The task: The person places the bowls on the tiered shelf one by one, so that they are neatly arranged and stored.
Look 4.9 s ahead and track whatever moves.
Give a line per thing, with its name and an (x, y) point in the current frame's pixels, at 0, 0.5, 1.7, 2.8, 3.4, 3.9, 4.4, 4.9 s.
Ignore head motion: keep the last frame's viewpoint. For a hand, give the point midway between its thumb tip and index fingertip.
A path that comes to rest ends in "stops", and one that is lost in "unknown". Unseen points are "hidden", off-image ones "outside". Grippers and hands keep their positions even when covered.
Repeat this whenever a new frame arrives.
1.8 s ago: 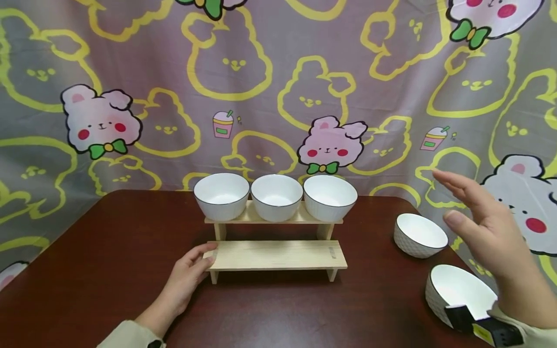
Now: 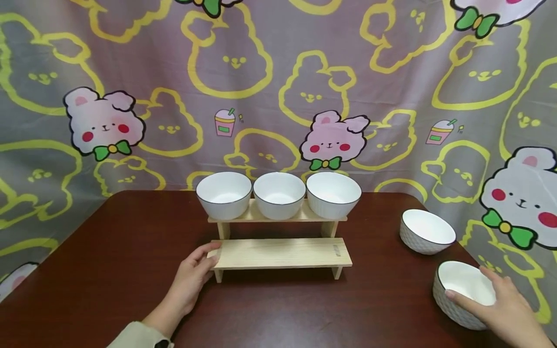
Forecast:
white textured bowl with dark rim: (466, 294) (463, 291) (457, 276) (428, 250) (404, 245) (381, 242) (349, 240) (321, 241)
right hand: (471, 282) (463, 285) (461, 267) (429, 239) (400, 236) (375, 236) (342, 234) (315, 235)

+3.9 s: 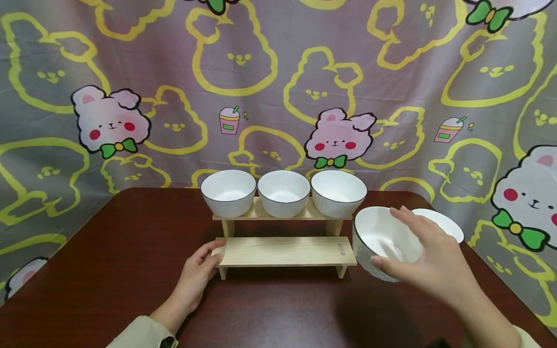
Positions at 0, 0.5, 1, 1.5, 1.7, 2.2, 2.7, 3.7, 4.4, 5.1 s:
white textured bowl with dark rim: (387, 244) (355, 241) (326, 241) (298, 245) (288, 247) (269, 250) (259, 250) (253, 247) (254, 248) (258, 249)
right hand: (381, 236) (347, 235) (320, 235) (293, 243) (284, 246) (264, 250) (254, 250) (243, 248) (251, 241) (289, 210)

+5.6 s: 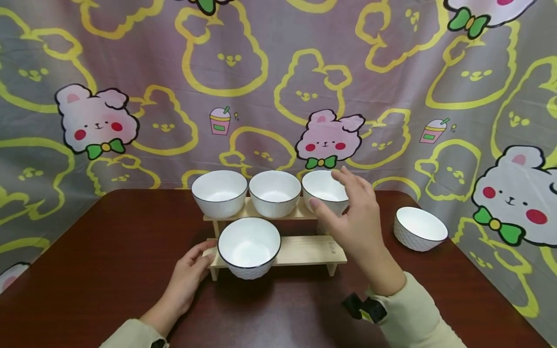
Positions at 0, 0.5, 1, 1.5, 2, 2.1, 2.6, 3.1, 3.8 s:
right hand: (323, 188) (362, 180) (398, 180) (423, 194) (421, 209) (419, 212) (414, 219) (414, 222) (419, 225)

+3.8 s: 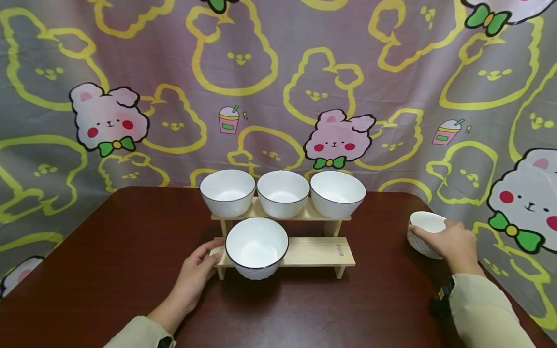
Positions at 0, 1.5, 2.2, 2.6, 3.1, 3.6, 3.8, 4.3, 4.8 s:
white textured bowl with dark rim: (432, 235) (418, 231) (391, 250) (361, 259) (336, 260) (325, 258) (323, 256) (318, 253) (316, 251)
right hand: (430, 228) (416, 219) (385, 244) (356, 253) (331, 256) (322, 255) (320, 255) (314, 251) (311, 249)

